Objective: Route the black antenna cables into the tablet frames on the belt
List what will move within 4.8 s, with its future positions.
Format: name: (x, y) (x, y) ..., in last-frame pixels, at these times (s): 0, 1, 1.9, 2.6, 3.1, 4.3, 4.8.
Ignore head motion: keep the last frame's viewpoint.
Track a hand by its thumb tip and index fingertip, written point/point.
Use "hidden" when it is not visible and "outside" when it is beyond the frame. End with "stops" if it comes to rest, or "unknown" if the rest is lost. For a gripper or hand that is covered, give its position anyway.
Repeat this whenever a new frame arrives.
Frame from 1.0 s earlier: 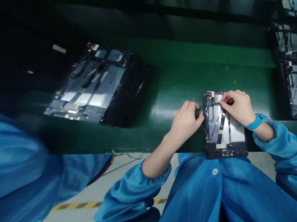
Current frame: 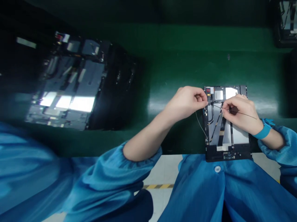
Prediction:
left hand: (205, 104)/(205, 105) (217, 114)/(218, 110) (234, 101)/(234, 104) (236, 100)/(237, 103) (242, 100)/(242, 101) (232, 93)/(235, 90) (199, 126)/(201, 128)
right hand: (225, 108)/(223, 111) (239, 103)/(236, 106) (242, 104)/(248, 99) (243, 104)/(252, 100) (244, 100)/(255, 95) (240, 101)/(249, 91) (211, 129)/(210, 123)

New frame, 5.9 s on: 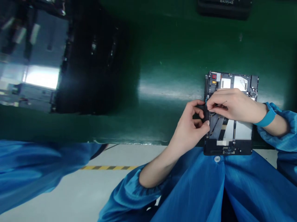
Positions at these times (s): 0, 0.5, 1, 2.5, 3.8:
left hand: (209, 122)/(204, 104) (209, 115)/(202, 104) (206, 110)/(199, 106) (206, 106)/(199, 98) (211, 86)/(199, 84)
right hand: (210, 107)/(209, 112) (211, 105)/(209, 111) (211, 93)/(209, 99) (214, 86)/(212, 87) (225, 81)/(221, 78)

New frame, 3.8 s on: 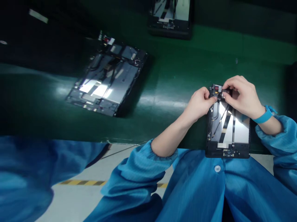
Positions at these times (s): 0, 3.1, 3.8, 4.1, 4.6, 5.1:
open black tablet frame: (228, 122) (108, 77) stops
open black tablet frame: (171, 15) outside (230, 121) stops
left hand: (216, 98)/(206, 97) (151, 101)/(154, 91) (212, 121)/(210, 110) (215, 105)/(214, 105) (199, 107)/(198, 104) (212, 103)/(210, 98)
right hand: (226, 94)/(223, 92) (188, 3)/(191, 8) (240, 123)/(250, 114) (241, 103)/(235, 101) (239, 100)/(235, 101) (237, 101)/(231, 101)

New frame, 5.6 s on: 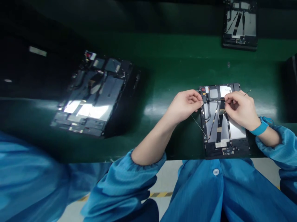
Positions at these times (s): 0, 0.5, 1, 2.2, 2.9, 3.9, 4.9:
left hand: (203, 104)/(202, 103) (201, 97)/(202, 104) (214, 107)/(211, 107) (230, 97)/(230, 100) (233, 94)/(234, 97) (190, 116)/(195, 112) (207, 133)/(202, 112)
right hand: (228, 104)/(223, 103) (230, 105)/(225, 105) (239, 97)/(236, 96) (241, 100)/(244, 93) (236, 96)/(241, 88) (233, 98)/(235, 92) (207, 116)/(207, 123)

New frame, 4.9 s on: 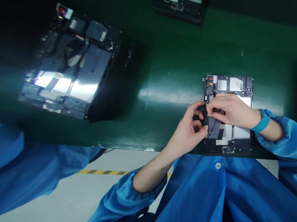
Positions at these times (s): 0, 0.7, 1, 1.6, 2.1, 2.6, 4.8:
open black tablet frame: (228, 116) (228, 116) (228, 116) (228, 116) (228, 118) (220, 126) (67, 69)
open black tablet frame: (181, 7) (181, 7) (181, 7) (181, 7) (181, 7) (181, 7) outside
left hand: (208, 128)/(205, 104) (209, 116)/(202, 106) (207, 113)/(203, 105) (206, 98)/(200, 88) (213, 90)/(203, 85) (199, 99)/(206, 88) unknown
right hand: (210, 111)/(210, 118) (210, 105)/(209, 112) (212, 96)/(209, 102) (214, 90)/(210, 88) (229, 87)/(226, 81) (236, 110)/(238, 113) outside

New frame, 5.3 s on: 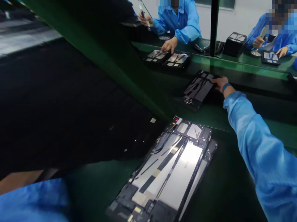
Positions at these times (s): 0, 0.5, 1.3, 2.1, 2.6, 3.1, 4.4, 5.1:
open black tablet frame: (224, 114) (277, 144) (287, 212) (283, 210) (288, 218) outside stops

